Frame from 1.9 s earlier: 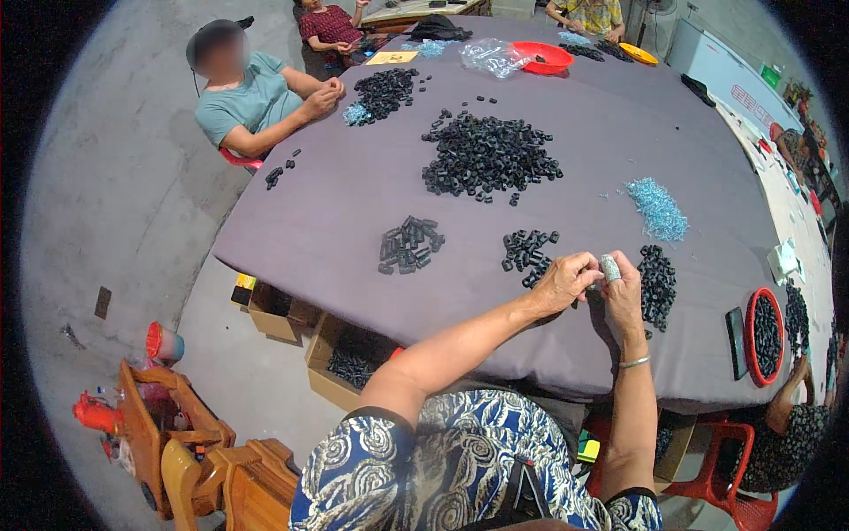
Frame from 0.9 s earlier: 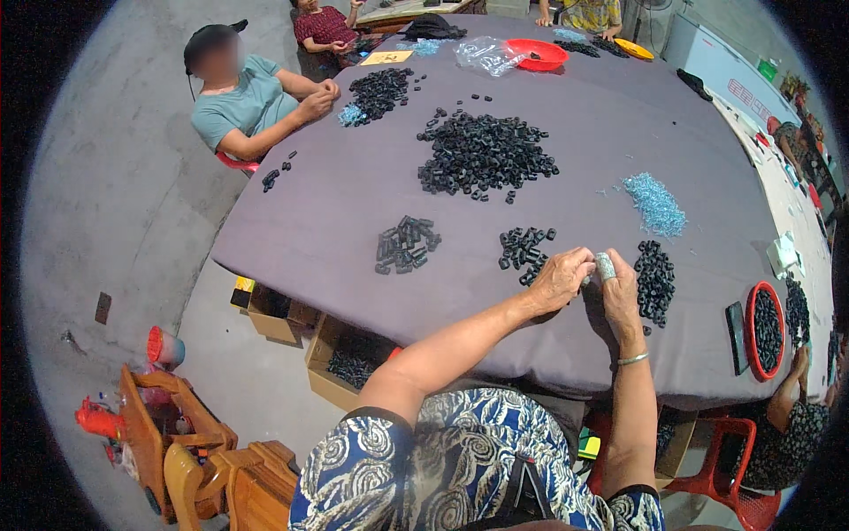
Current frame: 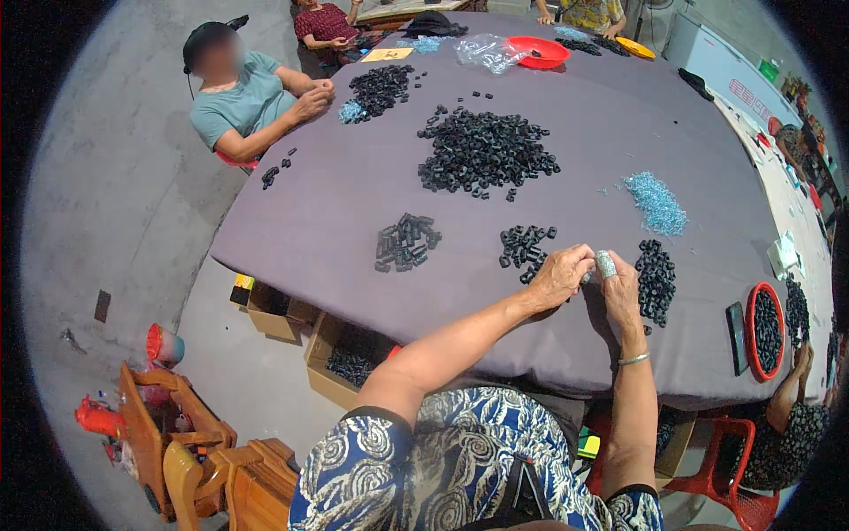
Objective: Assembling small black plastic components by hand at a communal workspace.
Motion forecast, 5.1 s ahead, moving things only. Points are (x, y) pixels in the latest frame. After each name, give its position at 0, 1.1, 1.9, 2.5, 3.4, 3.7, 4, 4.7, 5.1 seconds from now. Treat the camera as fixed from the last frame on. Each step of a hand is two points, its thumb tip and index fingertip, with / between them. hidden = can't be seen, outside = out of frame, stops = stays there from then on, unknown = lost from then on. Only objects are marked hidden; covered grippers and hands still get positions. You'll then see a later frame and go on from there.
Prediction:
right hand: (602, 258)/(599, 272) (603, 256)/(595, 271) (604, 256)/(600, 269) (601, 258)/(598, 272) (598, 264)/(596, 273) (599, 261)/(598, 275) (597, 264)/(598, 275) (598, 281)/(603, 280) (606, 253)/(598, 263)

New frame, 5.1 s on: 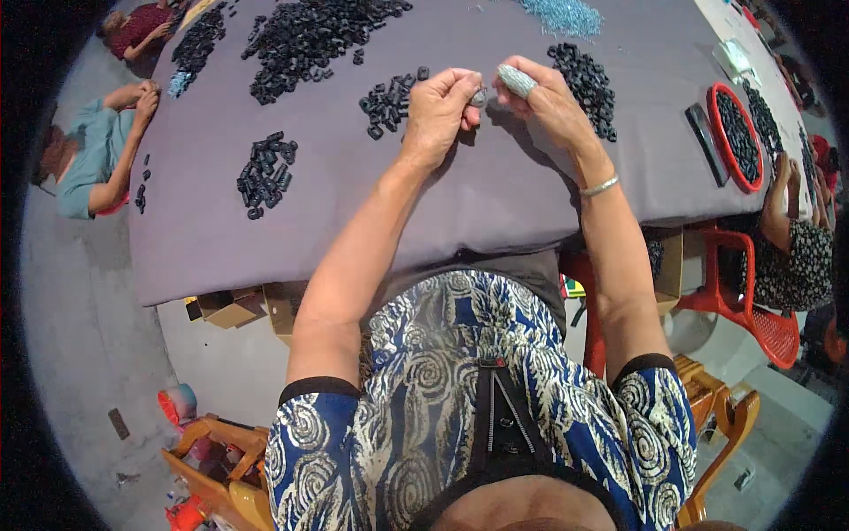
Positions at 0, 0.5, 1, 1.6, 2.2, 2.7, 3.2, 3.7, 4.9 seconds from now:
black plastic cord-lock housing: hidden hidden hidden hidden hidden (441, 142) (441, 142) (441, 142) (514, 69)
left hand: (477, 78)/(485, 85) (473, 77)/(480, 81) (467, 77)/(471, 77) (480, 83)/(483, 77) (451, 66)/(454, 65) (437, 63)/(446, 64) (412, 68)/(420, 67) (368, 136)/(374, 134) (473, 122)/(476, 111)
right hand: (504, 75)/(499, 90) (489, 91)/(482, 103) (485, 91)/(479, 92) (495, 80)/(492, 93) (502, 83)/(500, 75) (530, 67)/(525, 56) (540, 58)/(540, 54) (467, 121)/(457, 109) (518, 76)/(517, 71)

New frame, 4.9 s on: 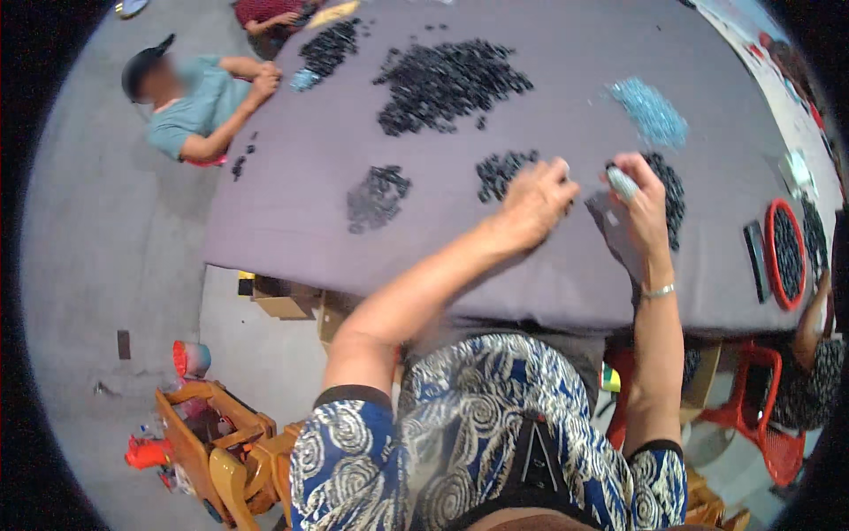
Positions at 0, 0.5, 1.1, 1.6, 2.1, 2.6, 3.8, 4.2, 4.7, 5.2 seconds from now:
black plastic cord-lock housing: (610, 166) (606, 168) (573, 175) (564, 185) (559, 188) (554, 187) (571, 188) stops
left hand: (566, 204)/(570, 195) (563, 201)/(563, 192) (551, 168)/(554, 165) (550, 177)/(553, 177) (548, 183)/(548, 181) (543, 181)/(546, 177) (481, 197)/(479, 192) (509, 209)/(515, 198) (513, 216)/(517, 208) (506, 207)/(510, 203)
right hand: (612, 172)/(612, 168) (609, 173)/(610, 170) (583, 179)/(572, 173) (569, 189)/(563, 183) (565, 191)/(559, 186) (560, 191)/(554, 185) (592, 192)/(570, 182) (592, 186)/(570, 180) (586, 185)/(566, 178) (584, 186)/(569, 181)

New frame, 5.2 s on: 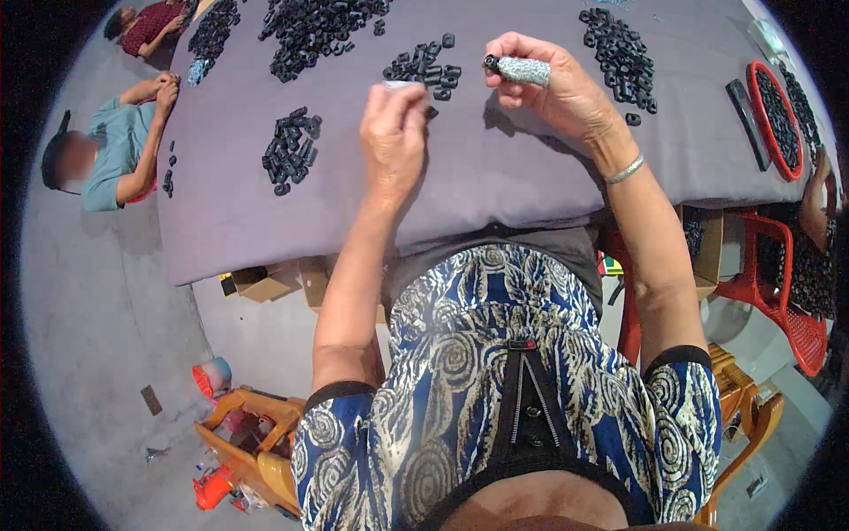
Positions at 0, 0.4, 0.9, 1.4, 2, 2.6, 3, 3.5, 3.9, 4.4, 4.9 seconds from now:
black plastic cord-lock housing: (491, 62) (496, 61) (490, 57) (501, 69) (503, 64) (502, 65) (502, 62) (503, 69) (474, 84) (471, 97) (467, 108)
left hand: (433, 108)/(436, 103) (411, 104)/(410, 95) (435, 119)/(432, 106) (455, 123)/(448, 110) (460, 125)/(454, 112) (496, 144)/(483, 138) (490, 147)/(481, 139) (459, 127)/(461, 116) (438, 106)/(442, 91) (443, 115)/(448, 95) (444, 118)/(452, 102)
right hand: (513, 57)/(493, 56) (520, 59)/(495, 57) (512, 53)/(491, 54) (514, 64)/(506, 63) (518, 58)/(508, 58) (515, 62)/(508, 59) (515, 59)/(507, 57) (518, 68)/(506, 63) (487, 84)/(474, 80) (482, 94)/(468, 92) (485, 103)/(470, 103)

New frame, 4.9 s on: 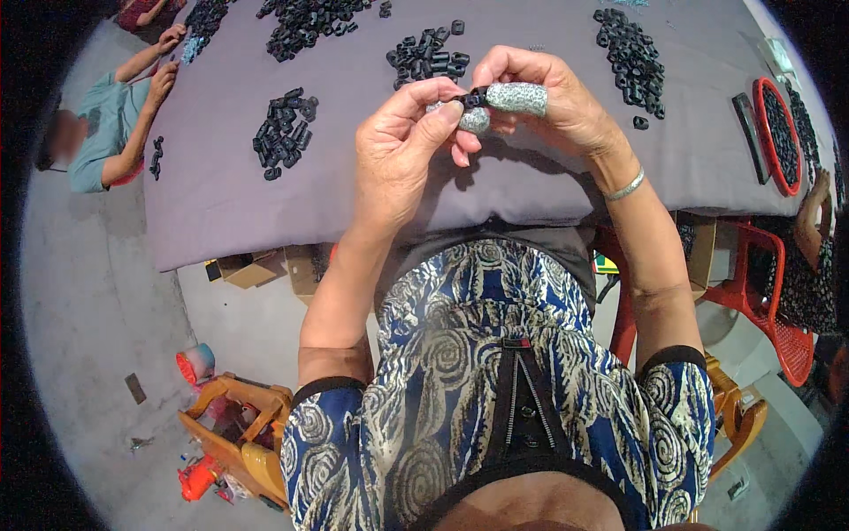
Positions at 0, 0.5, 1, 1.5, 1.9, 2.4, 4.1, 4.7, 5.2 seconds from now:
black plastic cord-lock housing: (478, 97) (475, 100) (472, 99) (472, 98) (471, 97) (469, 99) (463, 88) (461, 96) (459, 102)
small black plastic plunger: (462, 101) (452, 104) (450, 105) (455, 103) (454, 101) (452, 100) (442, 97) (446, 98) (449, 104)
left hand: (453, 105)/(461, 89) (435, 103)/(455, 89) (431, 102)/(452, 90) (438, 101)/(453, 86) (437, 102)/(450, 88) (437, 102)/(448, 86) (429, 100)/(431, 84) (435, 100)/(438, 83) (437, 102)/(441, 89)
right hand: (497, 93)/(480, 91) (492, 96)/(473, 94) (490, 96)/(475, 92) (492, 93)/(474, 92) (488, 92)/(472, 91) (486, 96)/(472, 91) (478, 85)/(467, 83) (473, 94)/(464, 93) (469, 100)/(461, 100)

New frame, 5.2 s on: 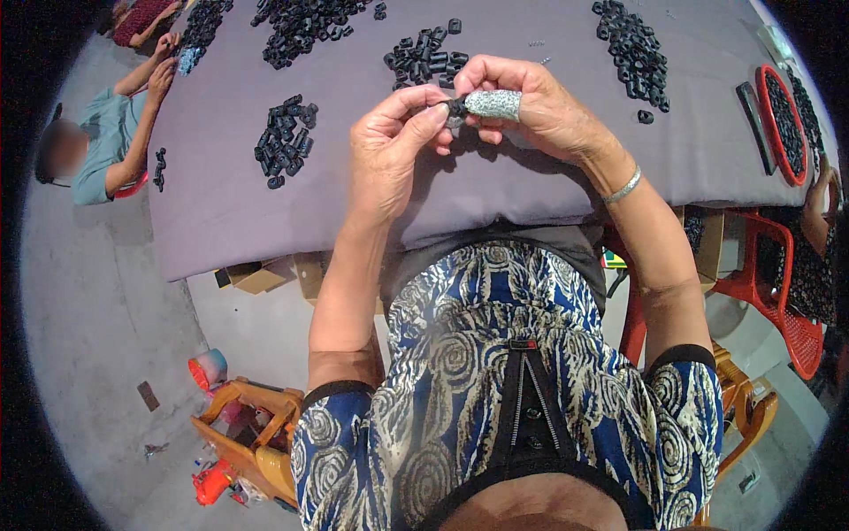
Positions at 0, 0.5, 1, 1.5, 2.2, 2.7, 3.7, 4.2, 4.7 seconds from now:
left hand: (437, 105)/(441, 92) (438, 113)/(445, 102) (436, 117)/(442, 110) (439, 118)/(446, 109) (440, 124)/(446, 112) (444, 127)/(449, 116) (445, 125)/(451, 115) (431, 106)/(442, 98) (434, 109)/(444, 104)

